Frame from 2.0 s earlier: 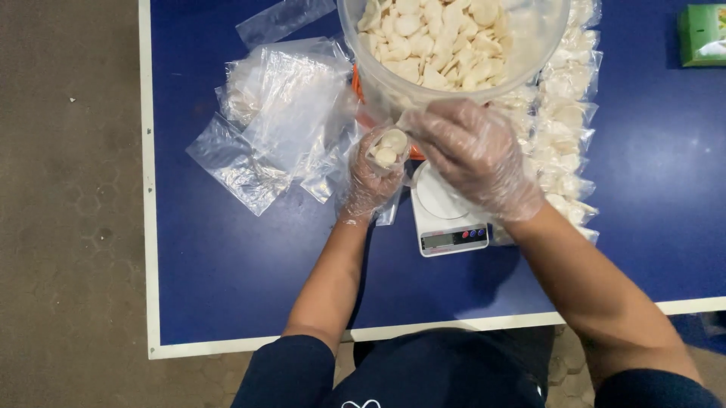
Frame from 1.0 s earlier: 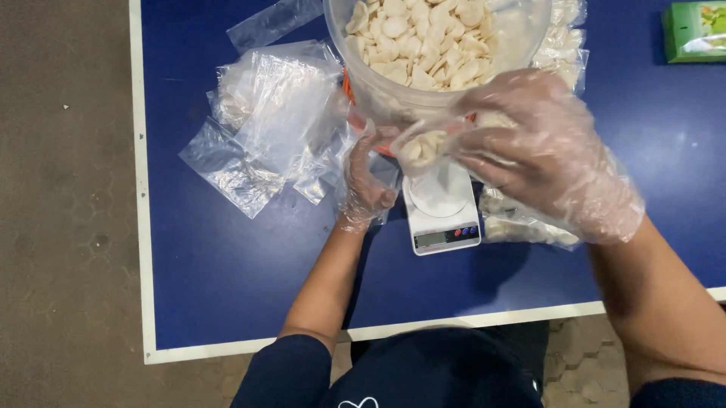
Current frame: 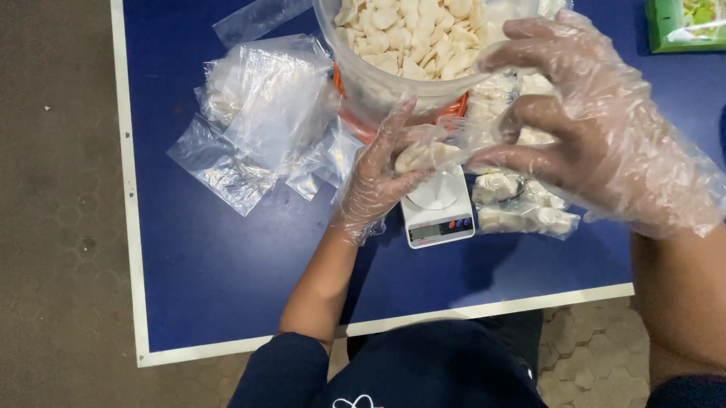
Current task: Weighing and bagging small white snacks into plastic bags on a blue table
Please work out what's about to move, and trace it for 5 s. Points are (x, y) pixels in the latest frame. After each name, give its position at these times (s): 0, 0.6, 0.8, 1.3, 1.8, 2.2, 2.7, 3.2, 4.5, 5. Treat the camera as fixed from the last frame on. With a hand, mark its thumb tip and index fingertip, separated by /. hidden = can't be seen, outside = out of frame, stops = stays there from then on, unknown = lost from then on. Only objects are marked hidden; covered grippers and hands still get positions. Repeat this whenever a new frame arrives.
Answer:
clear plastic bag of white snacks: (431, 153) (432, 160) (379, 122) (388, 143) (389, 139) (407, 149) (451, 181) (498, 250) (521, 264) (496, 229)
left hand: (436, 170)/(411, 103) (436, 174)/(420, 111) (388, 133)/(353, 100) (396, 148)/(382, 125) (391, 144)/(387, 133) (415, 156)/(405, 128) (453, 201)/(452, 156) (491, 260)/(490, 232) (511, 251)/(519, 237) (492, 235)/(503, 225)
right hand: (474, 167)/(514, 133) (442, 125)/(438, 106) (450, 29)/(445, 19) (439, 91)/(423, 75) outside (438, 142)/(438, 136) (481, 201)/(493, 181) (561, 261)/(580, 252) (551, 244)/(560, 197) (499, 248)/(506, 202)

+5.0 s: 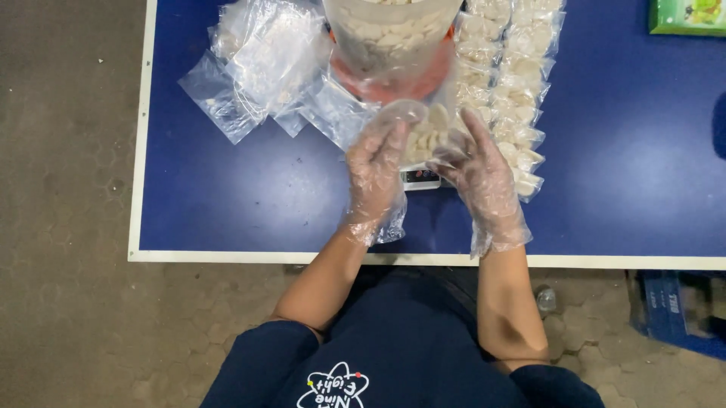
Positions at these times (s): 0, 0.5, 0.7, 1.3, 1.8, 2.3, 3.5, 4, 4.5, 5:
clear plastic bag of white snacks: (429, 136) (446, 161) (443, 166) (441, 173) (434, 180) (435, 190) (409, 134) (401, 131) (401, 131) (407, 127)
left hand: (411, 124)/(425, 120) (435, 143)/(445, 141) (436, 145)/(445, 140) (442, 166)/(445, 149) (429, 160)/(431, 152) (425, 197)/(434, 174) (407, 131)/(400, 117) (339, 113)/(341, 124) (332, 116)/(329, 139) (391, 120)/(388, 121)
right hand: (439, 167)/(454, 129) (416, 187)/(432, 160) (436, 162)/(440, 153) (437, 168)/(452, 156) (437, 180)/(450, 156) (442, 178)/(442, 168) (605, 121)/(601, 123) (604, 111)/(603, 135) (601, 114)/(609, 134) (594, 112)/(599, 136)

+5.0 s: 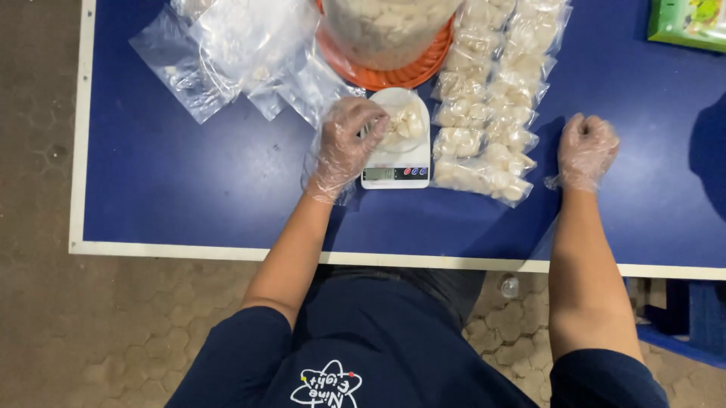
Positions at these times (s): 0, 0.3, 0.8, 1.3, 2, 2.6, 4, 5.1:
clear plastic bag of white snacks: (399, 122) (397, 125) (408, 132) (413, 68) (350, 26) (396, 31) (383, 22) (438, 36)
left hand: (385, 116)/(380, 115) (422, 116)/(423, 118) (407, 149)/(414, 109) (429, 82)/(436, 71) outside outside outside (399, 38)/outside
right hand: (585, 118)/(587, 143) (587, 123)/(592, 147) (585, 120)/(587, 145) (584, 121)/(583, 148) (609, 131)/(605, 151) (667, 109)/(658, 109) (434, 11)/(445, 6) outside

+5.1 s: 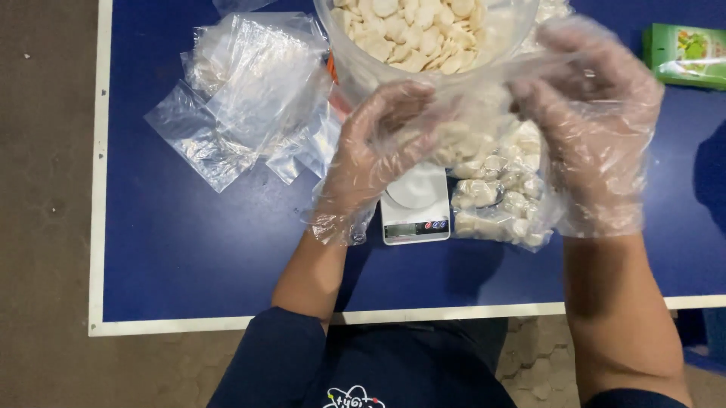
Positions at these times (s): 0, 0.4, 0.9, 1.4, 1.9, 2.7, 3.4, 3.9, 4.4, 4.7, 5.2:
clear plastic bag of white snacks: (465, 127) (508, 177) (537, 224) (456, 264) (445, 268) (431, 265) (408, 245) (443, 218) (442, 226) (442, 223) (435, 225)
left hand: (436, 144)/(427, 92) (488, 187)/(509, 167) (521, 208)/(528, 228) (460, 260)/(472, 260) (444, 250)/(454, 264) (420, 259)/(432, 258) (409, 217)/(405, 242) (449, 212)/(448, 205) (431, 202)/(442, 189) (433, 198)/(440, 192) (433, 221)/(441, 210)
right hand: (510, 94)/(534, 41) (638, 97)/(692, 43) (570, 237)/(590, 179) (502, 211)/(509, 180) (481, 214)/(480, 196) (455, 254)/(465, 236) (511, 196)/(528, 205) (443, 219)/(448, 202) (478, 223)/(455, 215) (450, 242)/(446, 195) (444, 215)/(431, 197)

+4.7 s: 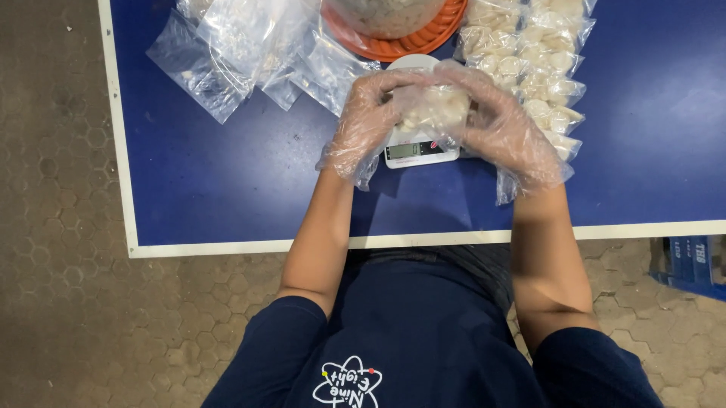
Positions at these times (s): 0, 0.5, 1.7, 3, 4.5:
clear plastic bag of white snacks: (431, 111) (424, 116) (421, 89) (414, 90) (381, 1)
left hand: (424, 88)/(433, 81) (423, 113)/(433, 100) (407, 85)/(389, 54) (355, 84)/(356, 96) (423, 34)/outside
right hand: (441, 133)/(434, 77) (435, 104)/(424, 90) (700, 4)/(671, 20) (664, 67)/(669, 102) outside/(660, 26)

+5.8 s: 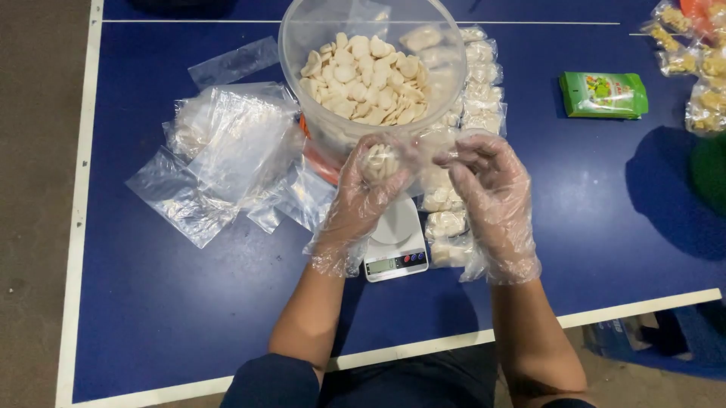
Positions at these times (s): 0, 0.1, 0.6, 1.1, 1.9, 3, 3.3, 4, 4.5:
clear plastic bag of white snacks: (388, 162) (388, 162) (388, 175) (386, 167) (409, 176) (417, 181) (423, 183) (459, 265) (406, 324)
left hand: (412, 173)/(400, 145) (415, 172)/(403, 145) (409, 190)/(389, 168) (398, 158)/(387, 140) (421, 175)/(411, 158) (422, 185)/(417, 164) (440, 185)/(428, 169) (458, 272)/(452, 260) (394, 324)/(403, 316)
right hand: (442, 165)/(456, 146) (428, 174)/(450, 148) (460, 157)/(469, 150) (513, 205)/(498, 136) (572, 146)/(562, 100) (508, 177)/(513, 170) (568, 178)/(555, 173) (459, 275)/(455, 265) (420, 329)/(412, 321)

